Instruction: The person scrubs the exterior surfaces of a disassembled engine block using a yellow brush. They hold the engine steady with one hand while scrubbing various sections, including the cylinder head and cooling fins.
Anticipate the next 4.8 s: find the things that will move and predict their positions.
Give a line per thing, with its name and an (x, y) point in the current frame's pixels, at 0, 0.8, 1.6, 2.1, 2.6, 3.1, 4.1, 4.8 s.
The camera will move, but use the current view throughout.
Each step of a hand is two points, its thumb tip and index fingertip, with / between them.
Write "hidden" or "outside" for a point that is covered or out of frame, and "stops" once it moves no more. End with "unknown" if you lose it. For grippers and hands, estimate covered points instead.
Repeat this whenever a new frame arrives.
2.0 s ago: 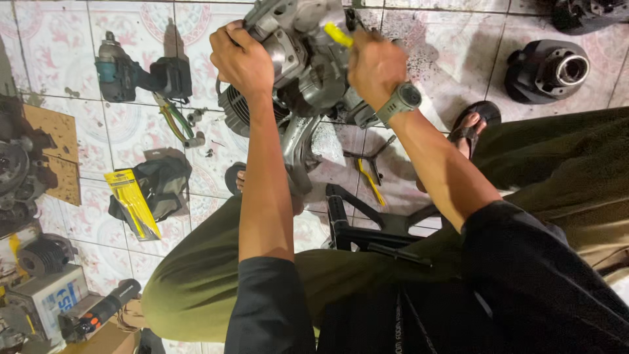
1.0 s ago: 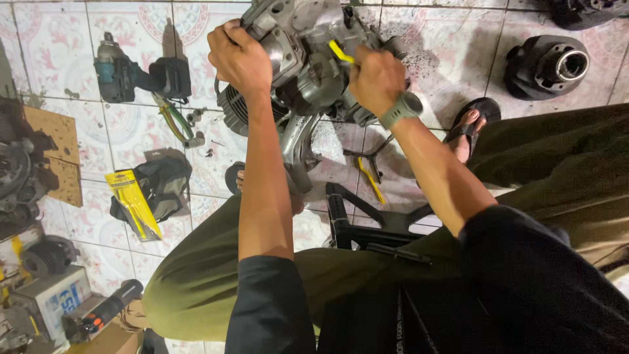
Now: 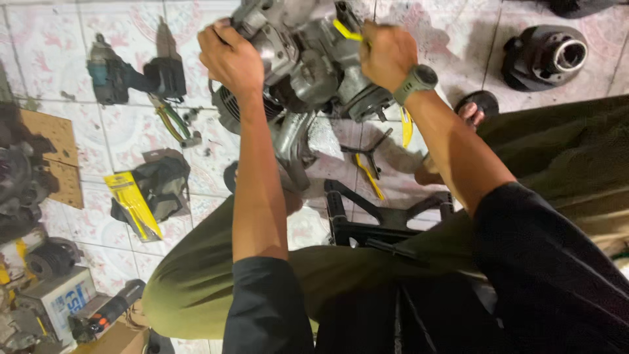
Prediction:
yellow scrub brush: (350, 33) (358, 9) (360, 38) (366, 15) (378, 31) (372, 29) (372, 35) (377, 34)
right hand: (369, 40)/(369, 47) (381, 29)/(375, 33) (379, 39)/(375, 44) (393, 24)/(384, 32) (397, 40)/(391, 43) (385, 29)/(389, 25) (382, 34)/(389, 31) (391, 30)/(395, 28)

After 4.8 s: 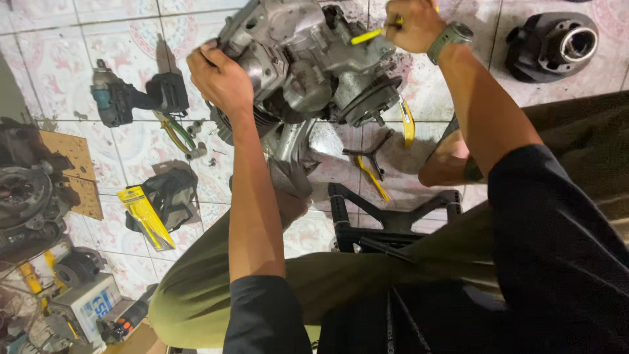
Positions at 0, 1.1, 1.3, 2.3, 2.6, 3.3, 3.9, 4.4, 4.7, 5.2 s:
yellow scrub brush: (372, 34) (348, 40) (351, 38) (377, 31) (389, 37) (384, 33) (377, 50) (374, 41) (371, 27) (375, 51)
right hand: (387, 29)/(391, 27) (360, 40)/(366, 38) (365, 34)/(367, 32) (396, 24)/(399, 21) (406, 30)/(409, 28) (400, 34)/(410, 33) (394, 58)/(397, 59) (391, 44)/(393, 51) (388, 38)/(393, 50) (384, 50)/(396, 60)

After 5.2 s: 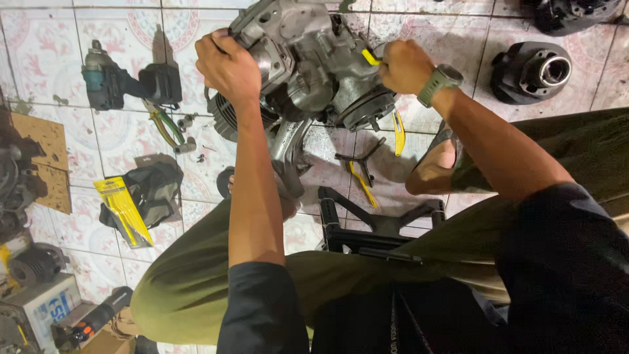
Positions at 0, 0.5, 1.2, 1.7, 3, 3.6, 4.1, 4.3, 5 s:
yellow scrub brush: (372, 59) (367, 52) (364, 27) (352, 47) (348, 32) (342, 18) (345, 44) (345, 29) (344, 41)
right hand: (381, 59)/(391, 69) (380, 57)/(384, 65) (379, 40)/(378, 46) (362, 52)/(361, 56) (359, 39)/(361, 48) (356, 29)/(356, 39) (361, 45)/(364, 52) (359, 37)/(365, 41) (355, 46)/(358, 38)

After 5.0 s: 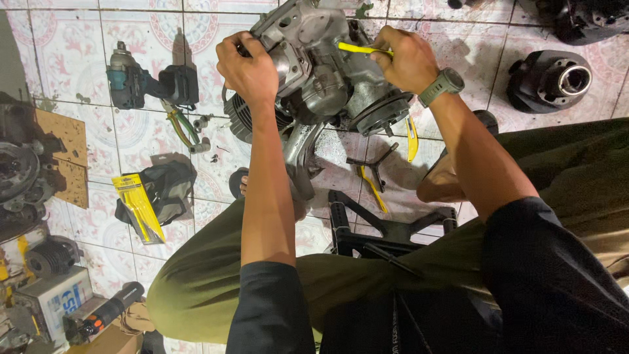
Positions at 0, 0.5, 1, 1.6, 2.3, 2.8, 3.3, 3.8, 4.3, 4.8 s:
yellow scrub brush: (362, 49) (354, 35) (364, 25) (345, 44) (330, 32) outside outside (306, 7) (311, 18) (306, 5)
dark grey engine cable: (255, 33) (259, 14) (255, 17) outside outside outside outside outside outside outside
left hand: (246, 40)/(247, 42) (247, 30)/(247, 31) (236, 35)/(242, 35) outside (228, 13)/(216, 0) (228, 14)/(219, 2) (227, 17)/(220, 7) (226, 14)/(221, 3) (226, 11)/(221, 3) (229, 19)/(221, 6)
right hand: (373, 55)/(376, 47) (366, 49)/(365, 34) (378, 42)/(378, 29) (359, 60)/(354, 47) (347, 44)/(338, 36) (341, 14)/(329, 23) (335, 20)/(330, 34) (327, 22)/(321, 36) (333, 29)/(325, 44) (330, 23)/(323, 33)

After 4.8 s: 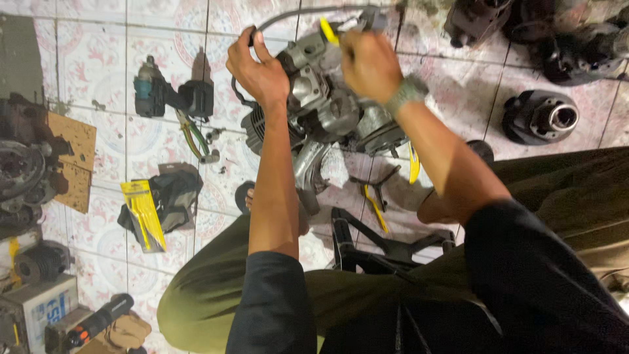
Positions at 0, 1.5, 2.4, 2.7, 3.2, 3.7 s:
yellow scrub brush: (330, 33) (343, 56) (337, 50) (323, 56) (304, 66) (326, 63)
dark grey engine cable: (273, 19) (273, 23) (257, 30) (267, 31) (273, 38) (276, 52)
left hand: (260, 41)/(253, 29) (258, 43)/(252, 34) (261, 41)/(251, 31) (260, 40)/(251, 29) (259, 53)/(259, 43) (262, 61)/(265, 54)
right hand: (350, 50)/(344, 59) (363, 62)/(362, 59) (359, 57)/(357, 45) (342, 57)/(339, 52) (341, 55)/(332, 60) (358, 58)/(351, 58)

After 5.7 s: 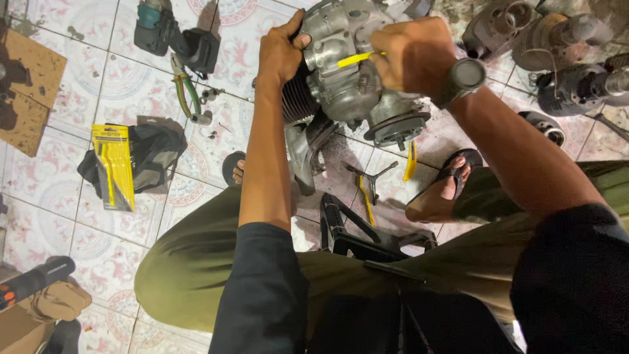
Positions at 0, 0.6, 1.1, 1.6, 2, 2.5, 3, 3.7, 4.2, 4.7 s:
yellow scrub brush: (358, 58) (367, 54) (375, 35) (374, 35) (393, 29) (386, 71) (378, 87) (377, 89) (399, 86) (385, 75)
right hand: (412, 80)/(390, 83) (379, 52)/(388, 51) (390, 23)/(395, 26) (386, 30)/(388, 24) (408, 30)/(414, 25) (398, 71)/(400, 75) (386, 97)/(389, 105) (381, 105)/(385, 107) (408, 99)/(409, 102) (395, 88)/(389, 88)

